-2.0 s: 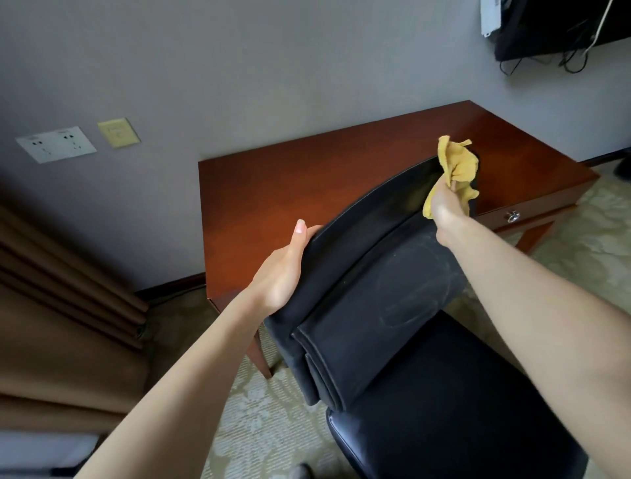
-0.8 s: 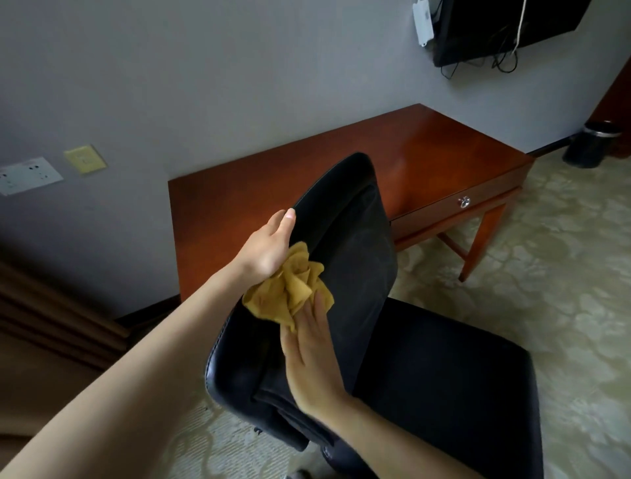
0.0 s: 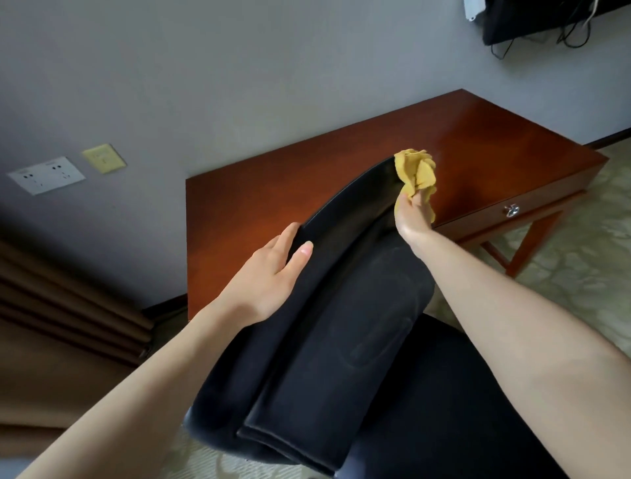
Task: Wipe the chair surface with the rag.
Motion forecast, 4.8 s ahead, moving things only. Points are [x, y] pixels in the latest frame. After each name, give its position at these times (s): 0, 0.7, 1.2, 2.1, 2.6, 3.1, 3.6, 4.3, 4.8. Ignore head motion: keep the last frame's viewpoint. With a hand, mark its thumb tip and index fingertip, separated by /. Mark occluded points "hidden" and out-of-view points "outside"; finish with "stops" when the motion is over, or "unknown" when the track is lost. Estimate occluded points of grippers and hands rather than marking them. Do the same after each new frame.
yellow rag: [417, 178] [392, 253] [304, 346] [440, 196] [421, 243] [325, 344] [331, 256] [319, 228] [221, 333]
left hand: [305, 244]/[295, 215] [321, 219]/[313, 200] [318, 218]/[312, 203] [313, 214]/[314, 202] [311, 208]/[314, 205] [301, 219]/[301, 221] [228, 290]/[243, 280] [185, 266]/[250, 262] [128, 343]/[188, 329]
right hand: [408, 191]/[422, 186] [360, 270]/[383, 247] [276, 382]/[296, 336] [422, 200]/[438, 199] [400, 249]/[414, 247] [295, 372]/[310, 336] [301, 279]/[318, 255] [284, 257]/[301, 232] [231, 370]/[205, 352]

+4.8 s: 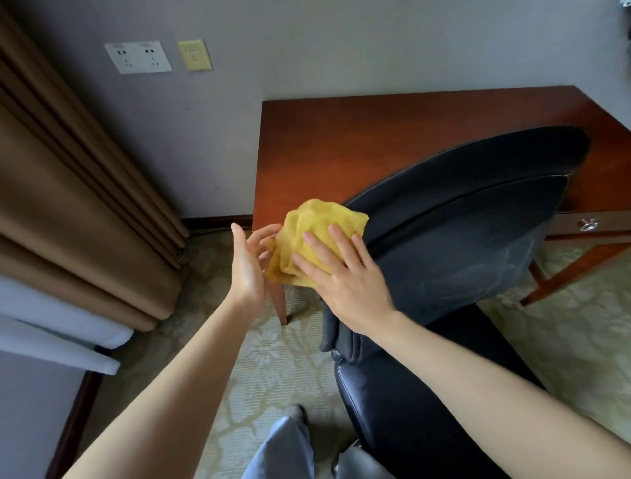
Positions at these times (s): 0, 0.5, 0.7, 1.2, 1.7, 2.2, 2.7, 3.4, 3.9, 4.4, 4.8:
yellow rag: [314, 240] [336, 301] [353, 293] [351, 264] [344, 266] [350, 295] [358, 285] [353, 302] [353, 304] [352, 306] [361, 283]
left hand: [236, 221]/[283, 227] [339, 221]/[335, 198] [348, 203]/[346, 190] [346, 191]/[355, 206] [347, 194]/[351, 195] [363, 178]/[373, 173] [363, 181]/[374, 175] [358, 187]/[369, 175] [351, 242]/[369, 259] [346, 248]/[360, 270] [349, 192]/[372, 203]
right hand: [313, 274]/[297, 251] [363, 324]/[346, 312] [382, 299]/[368, 298] [371, 281]/[334, 264] [340, 278]/[348, 271] [350, 325]/[329, 307] [371, 290]/[369, 293] [366, 316]/[360, 294] unknown

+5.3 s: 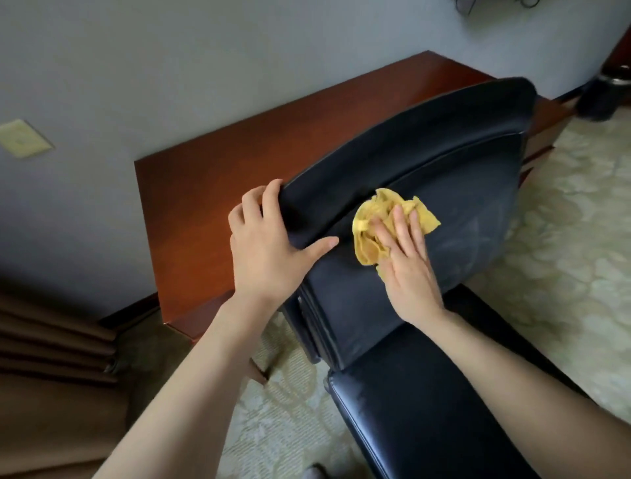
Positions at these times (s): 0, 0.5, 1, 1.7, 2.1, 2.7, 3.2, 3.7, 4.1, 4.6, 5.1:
yellow rag: [388, 226] [359, 283] [427, 263] [344, 291] [400, 296] [383, 245] [315, 329] [387, 235] [481, 157] [458, 235] [499, 161]
left hand: [331, 234]/[278, 179] [319, 245]/[268, 184] [320, 249]/[269, 186] [319, 246]/[267, 186] [321, 246]/[269, 184] [317, 236]/[269, 183] [321, 226]/[267, 185] [408, 226]/[406, 166] [469, 157]/[476, 108] [446, 179]/[471, 125] [444, 177]/[472, 125]
right hand: [381, 253]/[375, 213] [332, 300]/[353, 273] [413, 257]/[433, 252] [328, 313]/[337, 278] [384, 299]/[409, 288] [353, 255]/[377, 229] [341, 331]/[303, 320] [399, 261]/[384, 222] [463, 176]/[487, 143] [438, 232]/[448, 223] [472, 163]/[502, 145]

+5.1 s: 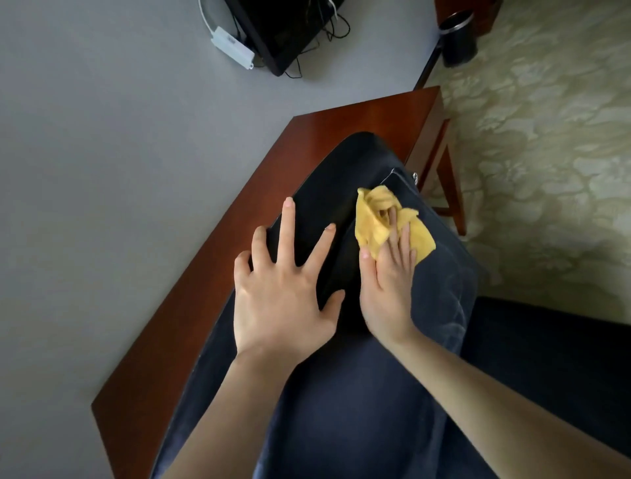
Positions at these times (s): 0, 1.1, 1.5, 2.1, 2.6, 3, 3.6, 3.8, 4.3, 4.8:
yellow rag: [390, 225] [415, 351] [365, 240] [376, 156] [408, 169] [444, 213] [409, 320] [382, 266] [447, 236] [452, 372]
left hand: [346, 287]/[332, 222] [347, 284]/[328, 223] [355, 271]/[322, 221] [356, 270]/[324, 219] [355, 274]/[321, 221] [355, 276]/[320, 219] [352, 278]/[319, 218] [353, 277]/[319, 218] [351, 295]/[321, 216] [338, 293]/[311, 238]
right hand: [366, 246]/[381, 208] [383, 358]/[400, 328] [335, 261]/[347, 221] [360, 167]/[376, 138] [404, 171]/[408, 163] [435, 223]/[448, 209] [388, 344]/[402, 307] [363, 295]/[373, 254] [432, 242]/[454, 230] [443, 369]/[453, 355]

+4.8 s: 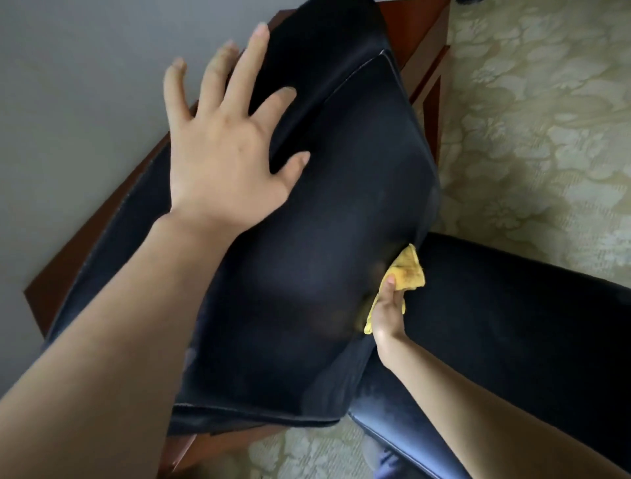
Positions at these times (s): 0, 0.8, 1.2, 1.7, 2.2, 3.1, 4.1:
yellow rag: [398, 279] [308, 243] [379, 290] [329, 401] [324, 268] [371, 370] [267, 401]
left hand: [302, 155]/[280, 89] [225, 383]/[222, 279] [219, 417]/[235, 278] [226, 393]/[235, 267] [226, 391]/[235, 266] [228, 380]/[237, 265] [237, 339]/[233, 267]
right hand: [391, 275]/[402, 267] [287, 268]/[303, 226] [364, 299]/[378, 282] [318, 397]/[335, 374] [303, 278]/[332, 250] [373, 371]/[368, 370] [270, 351]/[223, 362]

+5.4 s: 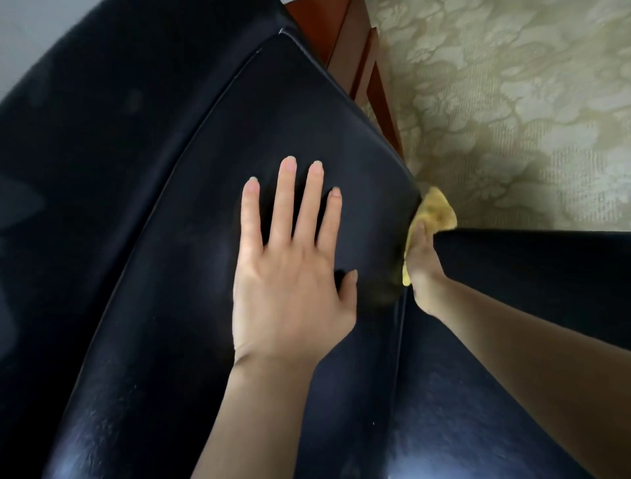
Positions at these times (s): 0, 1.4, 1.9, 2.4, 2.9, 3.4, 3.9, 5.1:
yellow rag: [429, 222] [421, 185] [407, 330] [393, 371] [405, 159] [421, 169] [420, 275] [324, 331]
left hand: [354, 263]/[330, 178] [347, 259]/[329, 181] [355, 257]/[333, 181] [358, 256]/[334, 180] [359, 257]/[332, 179] [371, 259]/[340, 180] [369, 269]/[341, 184] outside/[227, 457]
right hand: [419, 221]/[417, 221] [416, 186]/[427, 190] [401, 327]/[397, 332] [377, 358]/[385, 339] [394, 153]/[410, 150] [419, 167]/[421, 171] [412, 264]/[390, 283] [301, 367]/[321, 308]

